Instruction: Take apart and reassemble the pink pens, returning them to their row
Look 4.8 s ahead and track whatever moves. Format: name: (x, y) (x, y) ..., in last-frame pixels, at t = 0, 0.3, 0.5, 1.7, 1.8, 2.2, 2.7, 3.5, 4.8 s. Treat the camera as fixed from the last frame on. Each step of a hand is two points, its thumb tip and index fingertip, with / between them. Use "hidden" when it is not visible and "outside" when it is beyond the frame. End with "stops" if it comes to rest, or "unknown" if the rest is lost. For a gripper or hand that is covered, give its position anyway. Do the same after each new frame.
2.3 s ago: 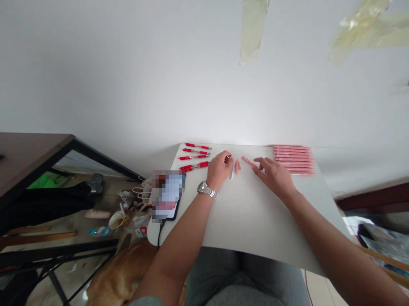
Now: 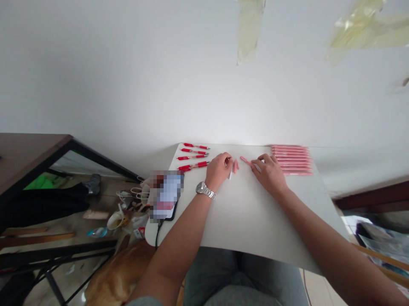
small pink pen push button: (238, 166) (238, 166) (238, 166) hidden hidden hidden hidden (233, 152) (240, 156)
left hand: (232, 159)/(232, 162) (232, 159)/(232, 162) (232, 159)/(232, 162) (243, 165)/(242, 164) (242, 166)/(242, 164) (241, 167)/(240, 161) (241, 166)/(240, 162) (235, 154)/(232, 151) (240, 156)/(242, 157)

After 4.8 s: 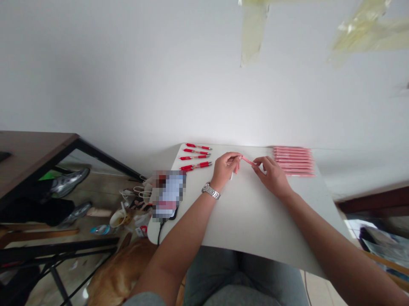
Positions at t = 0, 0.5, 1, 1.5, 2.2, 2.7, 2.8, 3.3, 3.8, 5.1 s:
pink pen barrel: (249, 162) (252, 161) (252, 160) (258, 158) (258, 157) (257, 156) (256, 156) (255, 157) (250, 161) (249, 162)
left hand: (242, 157)/(243, 158) (239, 160)/(243, 156) (238, 167)/(240, 161) (239, 167)/(241, 161) (242, 168)/(243, 163) (243, 165)/(244, 165) (243, 164)/(244, 164) (238, 155)/(238, 155) (235, 151)/(233, 150) (243, 158)/(244, 157)

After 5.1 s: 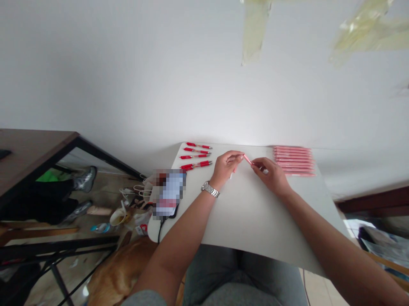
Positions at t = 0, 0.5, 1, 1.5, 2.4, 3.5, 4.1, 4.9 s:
pink pen barrel: (249, 162) (256, 159) (259, 158) (254, 161) (255, 159) (255, 159) (253, 161) (249, 163)
white ink refill: (231, 175) (231, 175) (231, 175) (231, 175) (231, 175) (231, 162) (230, 160) (233, 151)
left hand: (243, 157)/(244, 156) (235, 155)/(237, 153) (234, 157)/(235, 157) (234, 158)/(234, 158) (232, 160)/(235, 161) (227, 161)/(227, 163) (228, 155)/(228, 157) (230, 148)/(229, 148)
right hand: (253, 166)/(252, 165) (255, 164)/(258, 163) (257, 162)/(262, 161) (253, 164)/(257, 164) (254, 164)/(258, 164) (255, 164)/(258, 165) (253, 166)/(256, 165) (252, 168)/(253, 167)

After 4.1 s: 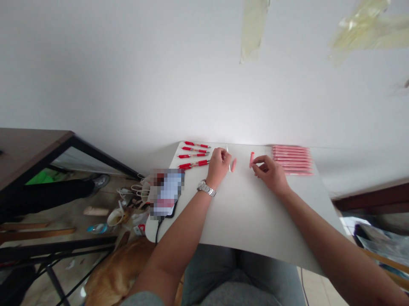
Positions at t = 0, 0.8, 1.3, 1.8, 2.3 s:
white ink refill: (228, 159) (231, 150) (233, 151) (239, 156) (239, 155)
left hand: (226, 154)/(226, 157) (228, 147)/(227, 147) (232, 149)/(230, 151) (239, 153)/(238, 157) (240, 154)/(238, 157)

